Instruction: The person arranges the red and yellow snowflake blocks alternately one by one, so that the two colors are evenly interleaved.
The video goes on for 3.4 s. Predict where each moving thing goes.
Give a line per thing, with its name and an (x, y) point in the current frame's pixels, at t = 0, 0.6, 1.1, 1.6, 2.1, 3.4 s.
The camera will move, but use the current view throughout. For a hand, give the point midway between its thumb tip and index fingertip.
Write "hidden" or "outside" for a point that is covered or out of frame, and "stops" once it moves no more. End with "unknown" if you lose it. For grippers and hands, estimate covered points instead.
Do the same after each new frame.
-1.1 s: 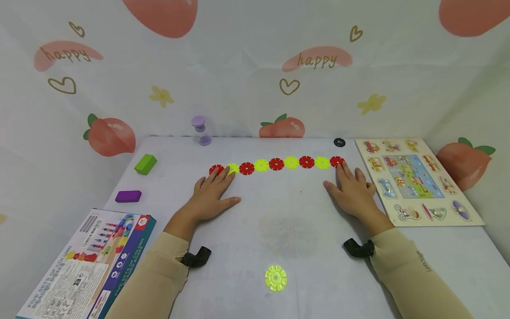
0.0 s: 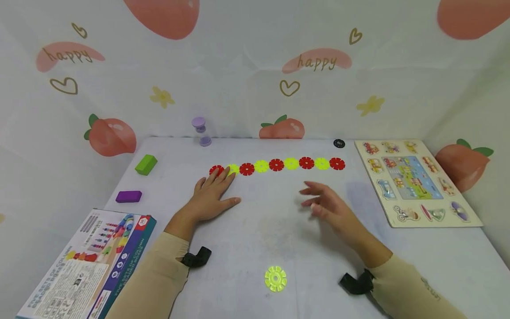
yellow snowflake block: (276, 278) (277, 280) (311, 208) (357, 169) (353, 166) (352, 162)
right hand: (307, 196) (275, 281) (314, 206) (348, 177) (339, 180) (338, 171)

